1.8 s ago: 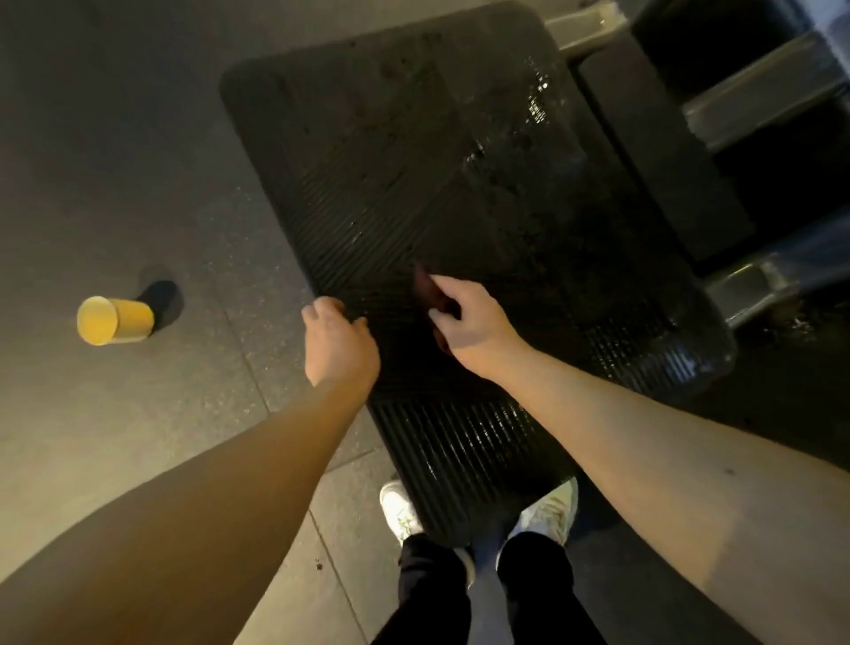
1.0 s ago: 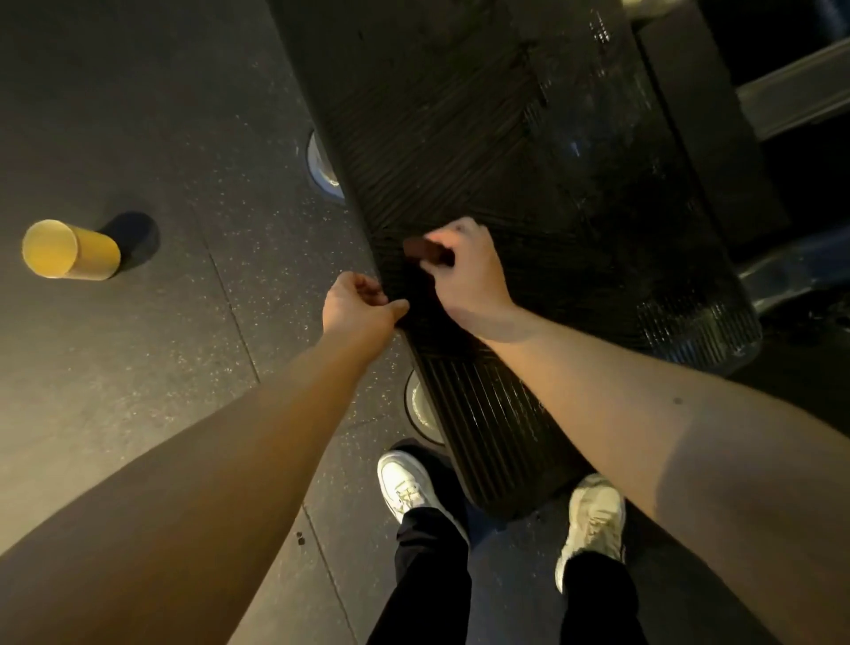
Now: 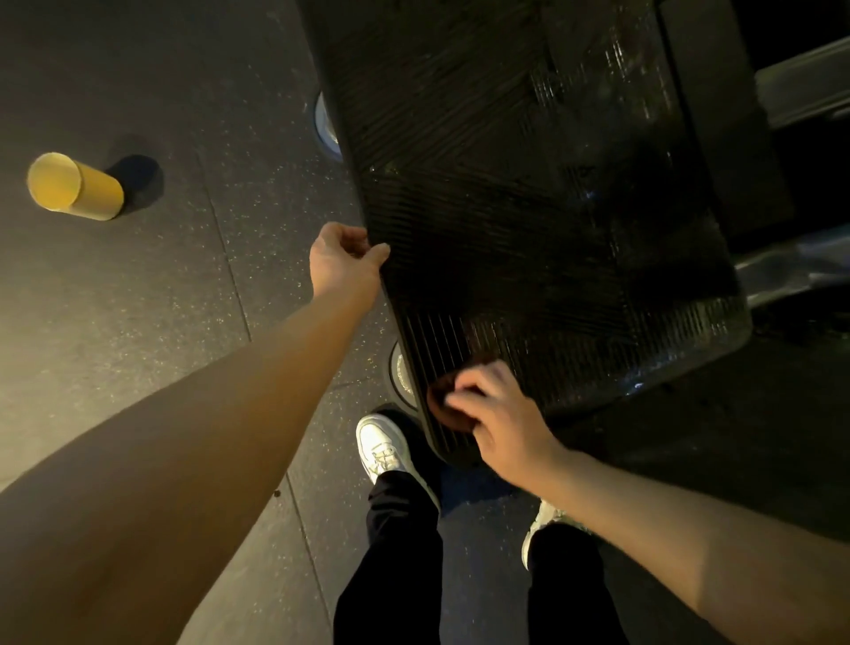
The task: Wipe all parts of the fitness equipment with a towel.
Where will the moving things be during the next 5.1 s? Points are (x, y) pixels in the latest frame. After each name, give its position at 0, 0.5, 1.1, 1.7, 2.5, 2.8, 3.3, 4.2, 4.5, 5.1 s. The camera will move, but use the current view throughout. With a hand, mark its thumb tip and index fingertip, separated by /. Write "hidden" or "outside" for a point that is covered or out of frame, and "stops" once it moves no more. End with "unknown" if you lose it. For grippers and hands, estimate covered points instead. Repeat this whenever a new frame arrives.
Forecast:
dark reddish-brown towel: (450, 400) (432, 269) (475, 241) (530, 351) (557, 339) (515, 204) (593, 354) (600, 246) (595, 235) (605, 185)
left hand: (380, 245)/(365, 234) (391, 270)/(373, 230) (434, 292)/(412, 236) (474, 307)/(452, 237) (500, 319)/(480, 246) (497, 318)/(479, 246) (525, 315)/(512, 239) (552, 302)/(540, 226) (550, 304)/(536, 225) (581, 282)/(572, 199)
right hand: (477, 421)/(448, 400) (453, 281)/(435, 261) (488, 252)/(478, 235) (552, 370)/(535, 343) (575, 361)/(564, 334) (529, 217)/(523, 201) (606, 369)/(597, 344) (599, 254)/(595, 240) (606, 255)/(596, 233) (606, 197)/(603, 183)

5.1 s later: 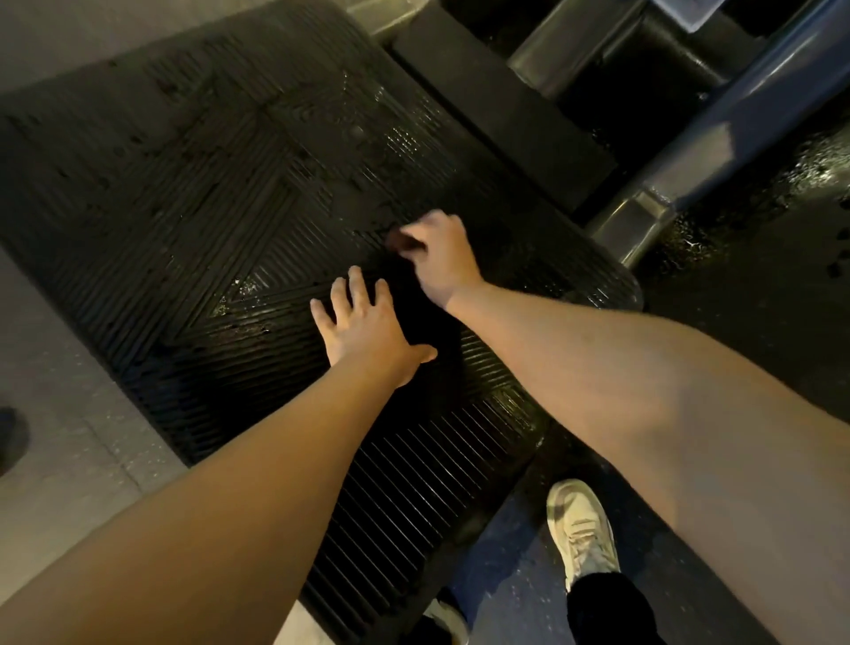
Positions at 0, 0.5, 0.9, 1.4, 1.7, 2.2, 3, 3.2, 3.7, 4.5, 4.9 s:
dark reddish-brown towel: (404, 241) (558, 353) (428, 211) (584, 333) (461, 212) (594, 302) (564, 244) (636, 311) (480, 216) (542, 395) (437, 534)
left hand: (429, 347)/(377, 271) (452, 341)/(409, 261) (451, 337)/(407, 260) (453, 338)/(407, 260) (452, 338)/(409, 261) (451, 338)/(408, 260) (452, 337)/(407, 260) (454, 336)/(409, 260) (450, 335)/(406, 260) (430, 372)/(393, 306) (332, 500)/(308, 424)
right hand: (410, 252)/(403, 238) (588, 369)/(563, 349) (435, 220)/(427, 203) (607, 356)/(593, 333) (465, 221)/(464, 203) (619, 334)/(598, 305) (586, 279)/(563, 252) (651, 345)/(639, 310) (488, 244)/(470, 215) (540, 428)/(532, 389) (439, 582)/(424, 524)

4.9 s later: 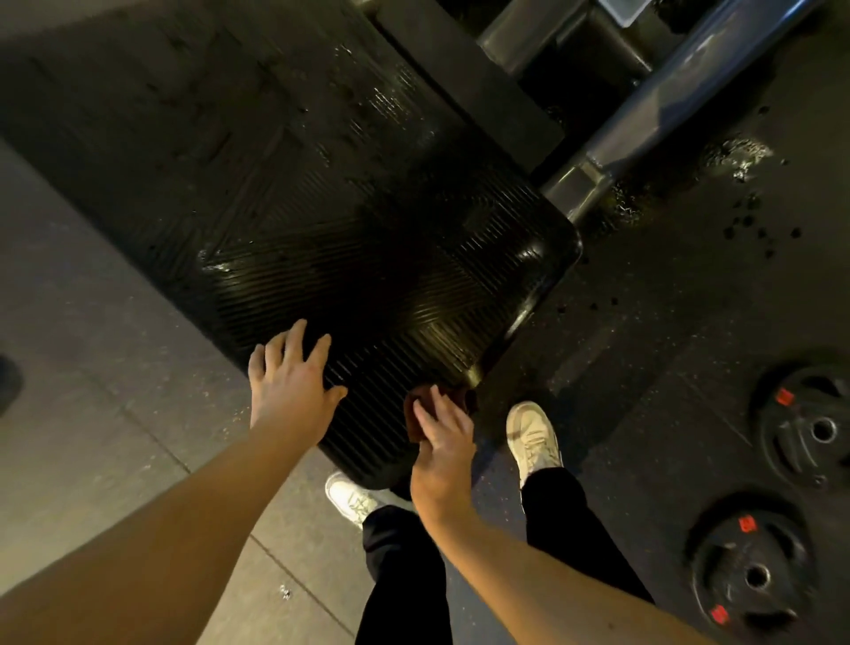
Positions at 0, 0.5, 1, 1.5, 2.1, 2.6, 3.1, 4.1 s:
dark reddish-brown towel: (425, 410) (302, 484) outside hidden outside outside outside (169, 230)
left hand: (345, 384)/(323, 329) (246, 444)/(250, 393) outside unknown
right hand: (428, 441)/(415, 404) (301, 456)/(289, 444) outside unknown

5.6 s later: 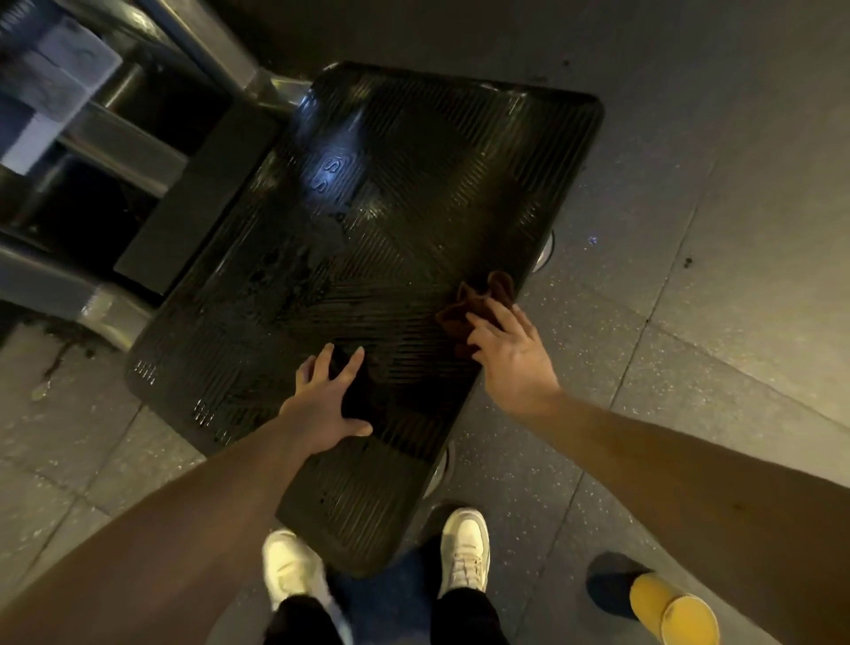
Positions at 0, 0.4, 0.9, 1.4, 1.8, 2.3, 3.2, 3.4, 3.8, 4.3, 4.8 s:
dark reddish-brown towel: (475, 309) (432, 298) (387, 288) (393, 275) (378, 245) (371, 230) (289, 225) (365, 211) (307, 255) (315, 291) (318, 325)
left hand: (371, 428)/(359, 345) (343, 386)/(338, 331) (330, 363)/(330, 284) (329, 362)/(332, 284) (270, 327)/(261, 266) (260, 329)/(258, 274) (258, 330)/(256, 273) (258, 330)/(256, 274) (257, 328)/(254, 274) (257, 330)/(248, 276) (255, 379)/(258, 317)
right hand: (481, 352)/(469, 344) (426, 339)/(418, 313) (379, 322)/(384, 287) (366, 304)/(366, 279) (349, 267)/(353, 250) (342, 245)/(348, 229) (299, 249)/(291, 231) (367, 242)/(365, 223) (324, 290)/(314, 272) (313, 325)/(304, 299) (305, 345)/(303, 327)

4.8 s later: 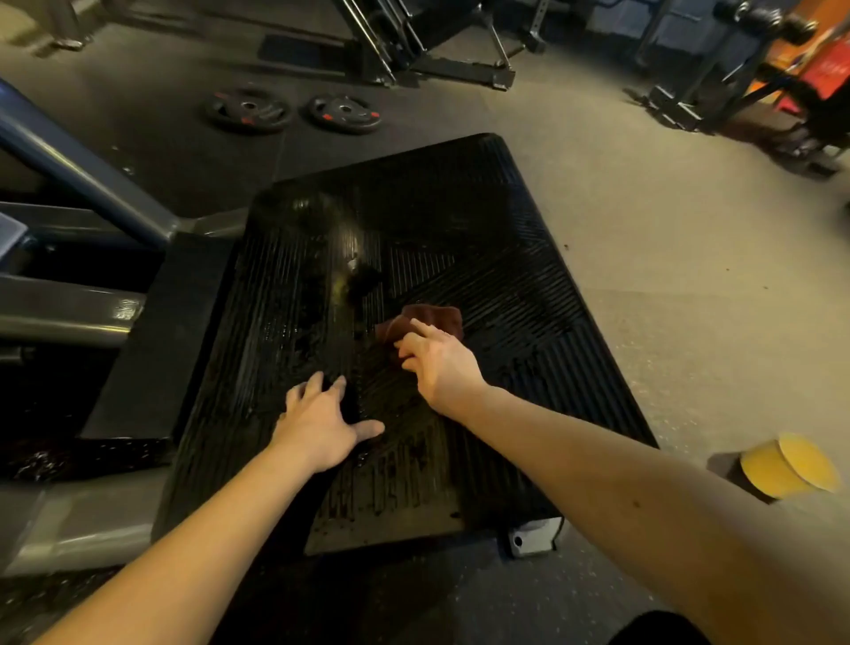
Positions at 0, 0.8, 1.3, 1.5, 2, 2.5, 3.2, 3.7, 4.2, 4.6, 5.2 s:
dark reddish-brown towel: (420, 326) (509, 302) (455, 366) (513, 316) (396, 333) (353, 341) (398, 246) (302, 352) (303, 338) (297, 379) (307, 404)
left hand: (383, 419)/(338, 370) (385, 417)/(341, 370) (381, 422)/(340, 373) (370, 439)/(330, 383) (309, 441)/(267, 392) (305, 442)/(268, 396) (294, 449)/(253, 392) (295, 449)/(253, 392) (294, 446)/(252, 390) (288, 411)/(257, 359) (265, 368)/(285, 377)
right hand: (416, 354)/(400, 342) (516, 344)/(492, 326) (441, 413)/(424, 394) (504, 359)/(490, 334) (407, 366)/(391, 362) (354, 373)/(330, 360) (399, 270)/(389, 265) (307, 382)/(301, 386) (316, 361)/(308, 360) (312, 357)/(307, 363) (310, 377)/(318, 338)

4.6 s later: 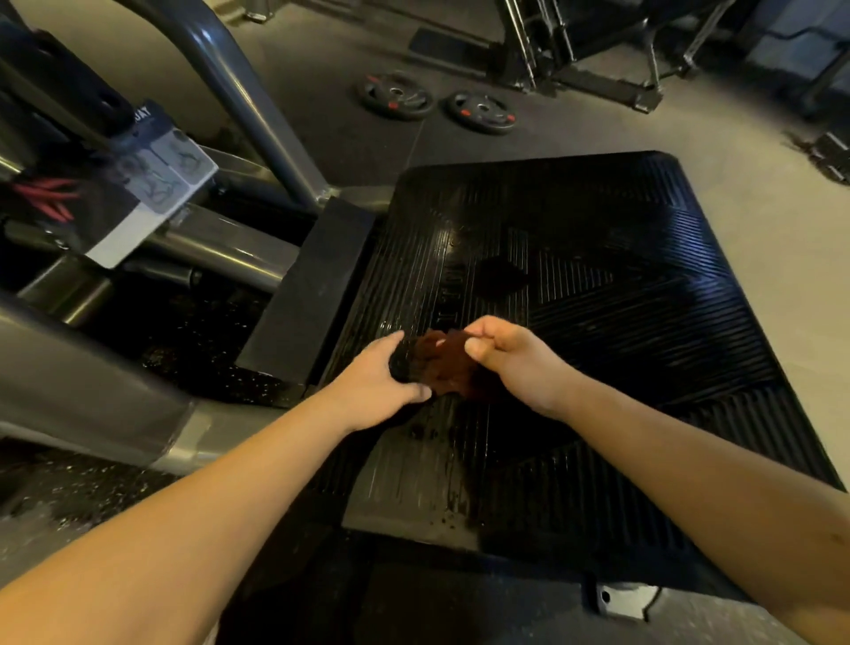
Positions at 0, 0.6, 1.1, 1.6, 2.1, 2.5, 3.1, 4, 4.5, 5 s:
dark reddish-brown towel: (450, 362) (455, 390) (416, 348) (415, 330) (418, 265) (393, 326) (364, 334) (365, 274) (376, 255) (352, 316)
left hand: (432, 391)/(403, 332) (423, 343)/(438, 357) (380, 376)/(375, 360) (371, 414)/(348, 357) (371, 417)/(353, 356) (373, 418)/(353, 355) (372, 416)/(354, 354) (372, 416)/(350, 354) (374, 417)/(352, 357) (362, 420)/(345, 359)
right hand: (471, 344)/(462, 349) (467, 363)/(476, 326) (405, 378)/(409, 343) (420, 331)/(400, 316) (419, 271)/(408, 254) (412, 319)/(390, 316) (380, 331)/(357, 331) (376, 270)/(364, 266) (389, 257)/(375, 252) (365, 315)/(349, 310)

